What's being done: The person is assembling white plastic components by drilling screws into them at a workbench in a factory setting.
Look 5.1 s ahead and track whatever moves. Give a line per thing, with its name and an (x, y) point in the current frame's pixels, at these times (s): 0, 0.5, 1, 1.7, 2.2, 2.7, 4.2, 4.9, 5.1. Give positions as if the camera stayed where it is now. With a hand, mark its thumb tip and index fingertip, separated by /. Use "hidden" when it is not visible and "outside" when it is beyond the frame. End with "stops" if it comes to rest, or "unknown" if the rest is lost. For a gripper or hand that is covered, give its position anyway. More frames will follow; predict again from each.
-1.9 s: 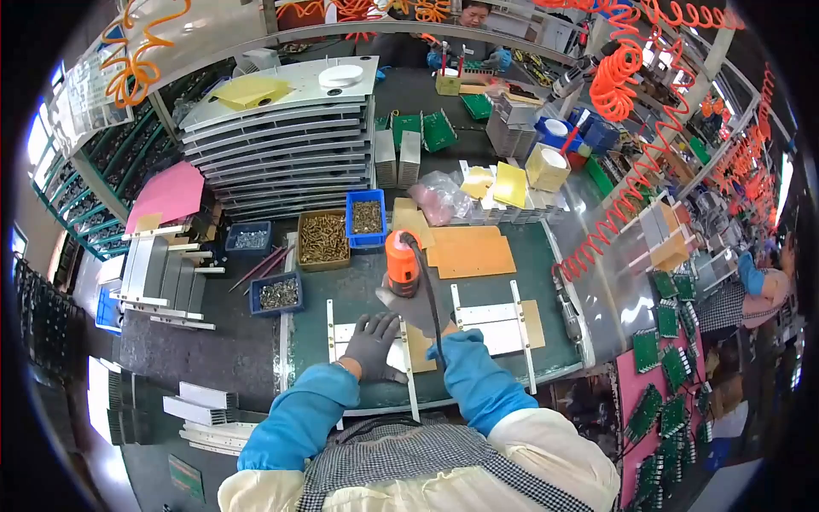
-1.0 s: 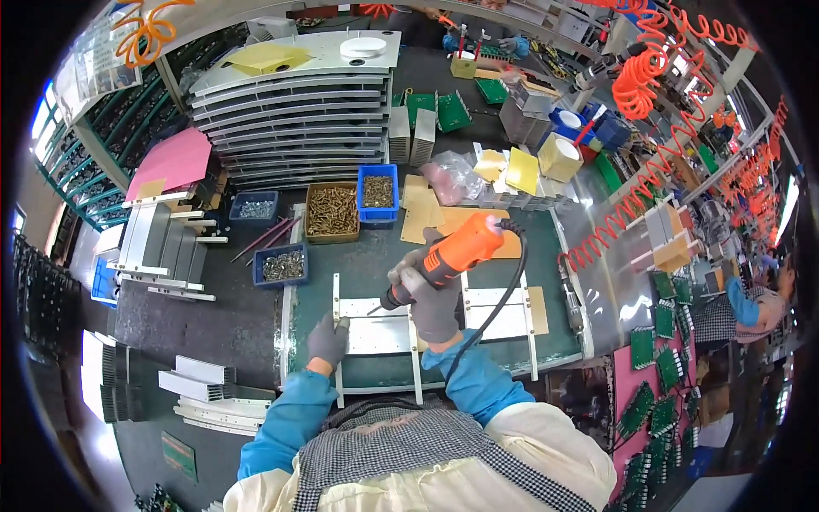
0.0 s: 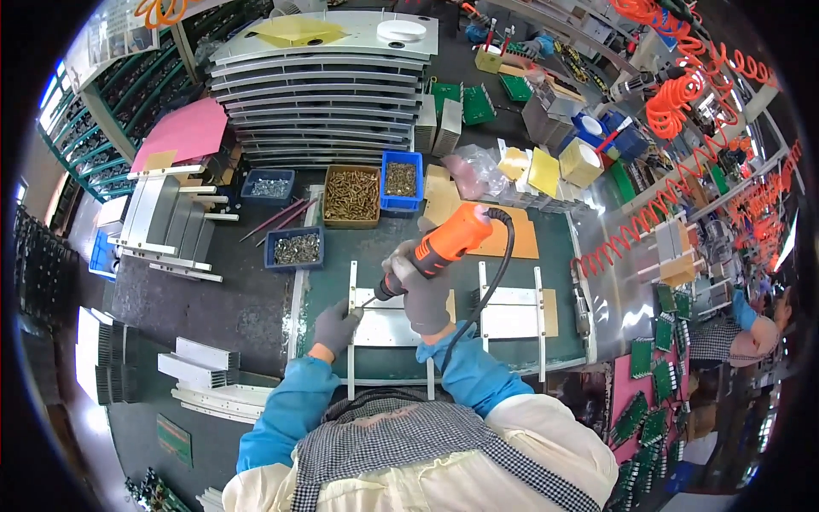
orange electric screwdriver: (438, 248) (430, 235) (424, 235) (514, 254) (433, 251) (383, 252) (322, 254) (397, 251) (395, 251)
right hand: (396, 261)/(416, 227) (394, 241)/(397, 232) (387, 242)/(393, 224) (490, 245)/(494, 232) (390, 258)/(416, 220) (340, 284)/(343, 264) (315, 291)/(319, 238) (359, 270)/(377, 223) (359, 270)/(363, 245)

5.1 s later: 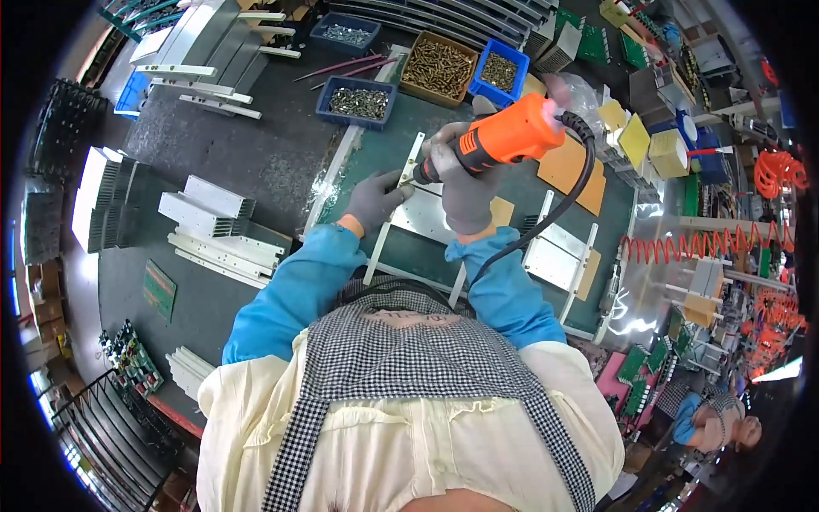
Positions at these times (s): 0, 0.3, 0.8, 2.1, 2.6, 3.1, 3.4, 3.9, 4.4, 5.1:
orange electric screwdriver: (489, 142) (463, 143) (460, 123) (405, 125) (430, 116) (445, 115) (438, 128) (430, 123) (432, 116) (504, 123)
left hand: (411, 190)/(406, 176) (403, 194)/(397, 185) (403, 194)/(397, 182) (400, 195)/(391, 193) (420, 183)/(406, 171) (419, 184)/(406, 171) (416, 179)/(405, 171) (416, 180)/(404, 173) (411, 174)/(401, 163) (416, 169)/(406, 166)
right hand: (438, 147)/(453, 121) (410, 162)/(437, 112) (409, 153)/(432, 105) (388, 174)/(397, 112) (388, 149)/(393, 127) (399, 150)/(421, 96) (394, 168)/(393, 130) (387, 159)/(397, 125) (397, 146)/(406, 127) (456, 119)/(494, 85)

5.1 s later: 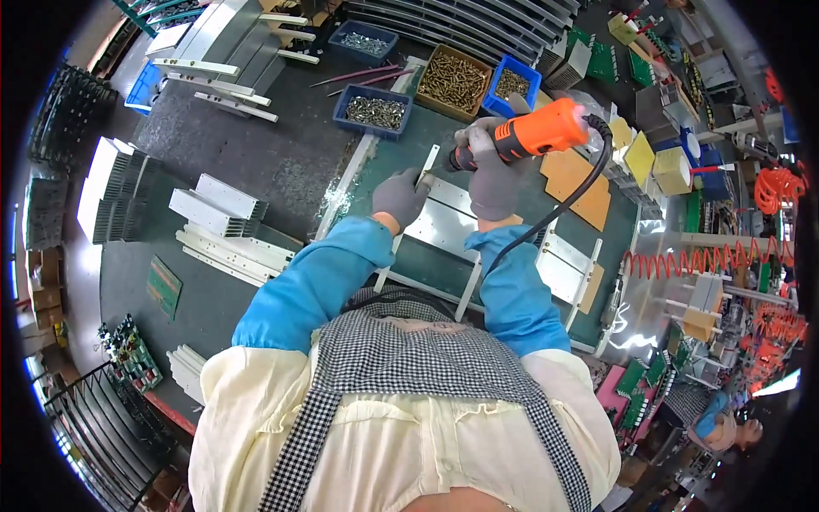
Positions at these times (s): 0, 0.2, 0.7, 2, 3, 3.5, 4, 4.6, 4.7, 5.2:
orange electric screwdriver: (520, 137) (506, 127) (471, 106) (491, 178) (473, 210) (495, 203) (459, 197) (402, 170) (414, 155) (620, 284)
left hand: (428, 178)/(418, 175) (427, 176)/(418, 171) (423, 187)/(418, 177) (412, 219)/(403, 192) (417, 229)/(406, 201) (414, 229)/(405, 198) (406, 225)/(400, 199) (392, 232)/(394, 208) (394, 231)/(396, 205) (408, 229)/(391, 203)
right hand: (474, 131)/(511, 100) (459, 129)/(489, 94) (431, 119)/(443, 115) (443, 188)/(468, 144) (421, 224)/(443, 165) (437, 207)/(472, 154) (396, 215)/(425, 156) (374, 218)/(393, 155) (381, 206)/(405, 149) (592, 272)/(612, 234)

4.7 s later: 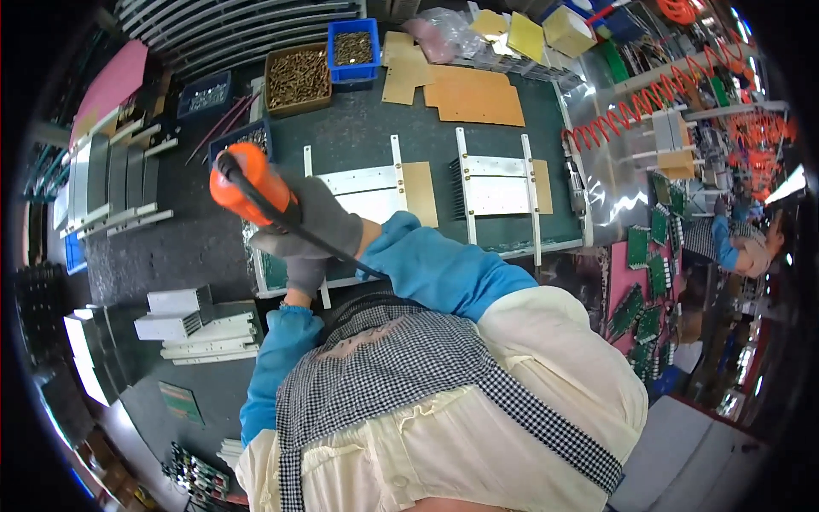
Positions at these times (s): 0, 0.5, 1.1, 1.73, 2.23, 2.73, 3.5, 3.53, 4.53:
orange electric screwdriver: (256, 189) (541, 176) (603, 219) (624, 297) (650, 308) (652, 225) (637, 190) (636, 188) (614, 177)
metal heat sink assembly with white rails: (357, 196) (352, 203) (344, 191) (331, 207) (300, 197) (309, 211) stops
left hand: (326, 243)/(314, 219) (326, 239)/(302, 224) (302, 247)/(306, 236) (309, 266)/(308, 259) (276, 258)/(275, 251) (423, 190)/(400, 177) (462, 175)/(437, 176) (462, 174)/(437, 176) (454, 173)/(434, 180)
right hand: (257, 251)/(247, 190) (497, 184)/(500, 130) (601, 207)/(592, 202) (612, 291)/(610, 287) (643, 298)/(639, 296) (648, 216)/(646, 209) (631, 181)/(623, 176) (628, 180)/(621, 174) (589, 171)/(607, 145)

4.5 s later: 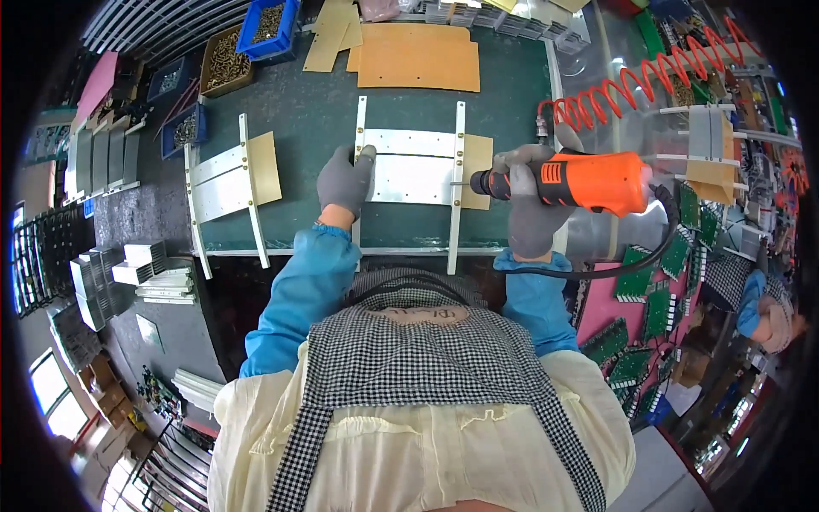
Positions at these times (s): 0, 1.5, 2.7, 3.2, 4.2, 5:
orange electric screwdriver: (563, 180) (591, 160) (531, 119) (600, 152) (615, 205) (573, 156)
left hand: (370, 149)/(356, 154) (444, 213)/(452, 129) unknown
right hand: (512, 165)/(562, 126) (548, 139)/(566, 122) (472, 121)/(496, 85) (547, 140)/(580, 99) (584, 175)/(601, 159) (529, 140)/(571, 114)

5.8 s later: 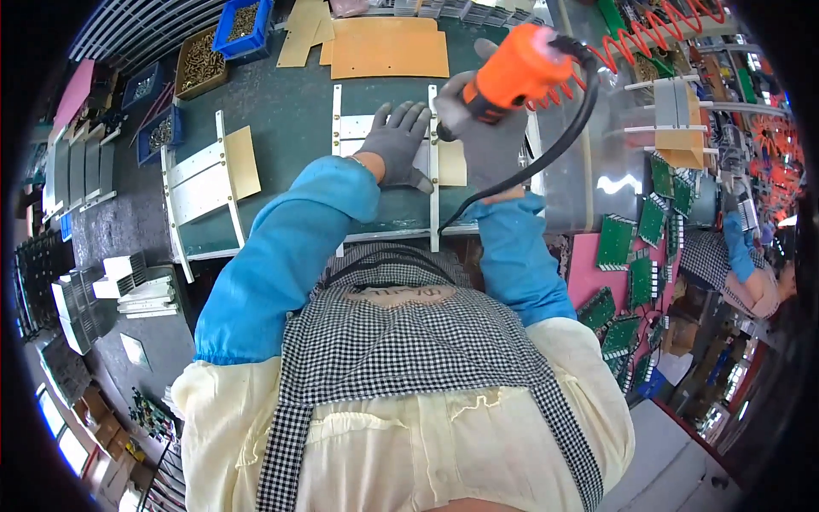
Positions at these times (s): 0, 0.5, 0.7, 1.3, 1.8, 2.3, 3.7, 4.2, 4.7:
orange electric screwdriver: (504, 81) (517, 82) (552, 102) (540, 70) (467, 53) (488, 46) (510, 59) (515, 43) (501, 44)
right hand: (442, 107)/(474, 54) (464, 89)/(493, 49) (487, 95)/(523, 53) (479, 68)/(509, 40) (415, 71)/(456, 35) (436, 60)/(455, 48) (459, 65)/(489, 39) (458, 58)/(469, 58) (452, 54)/(472, 50)

